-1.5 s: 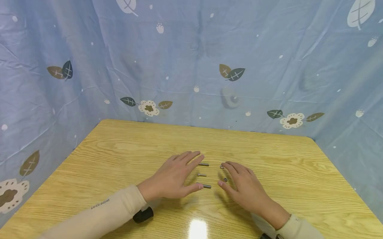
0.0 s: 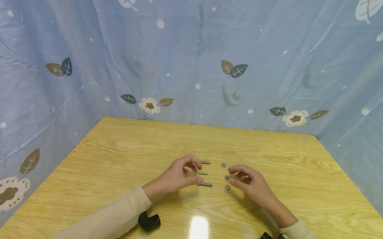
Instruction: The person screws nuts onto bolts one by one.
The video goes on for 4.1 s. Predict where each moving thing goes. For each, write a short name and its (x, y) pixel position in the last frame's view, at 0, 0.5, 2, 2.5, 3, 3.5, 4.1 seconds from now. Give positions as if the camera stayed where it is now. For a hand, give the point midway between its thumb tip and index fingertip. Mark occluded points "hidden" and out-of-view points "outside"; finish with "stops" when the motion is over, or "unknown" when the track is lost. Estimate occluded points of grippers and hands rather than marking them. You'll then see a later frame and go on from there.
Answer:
long silver bolt: (205, 185) (205, 185) (206, 184) (206, 183) (206, 180) (208, 179) (212, 177)
silver hex nut: (228, 188) (228, 188) (228, 186) (228, 185) (229, 183) (227, 181) (221, 177)
left hand: (203, 175) (203, 179) (201, 186) (201, 185) (202, 181) (204, 181) (206, 179)
right hand: (231, 176) (231, 180) (228, 188) (228, 188) (229, 183) (228, 182) (223, 179)

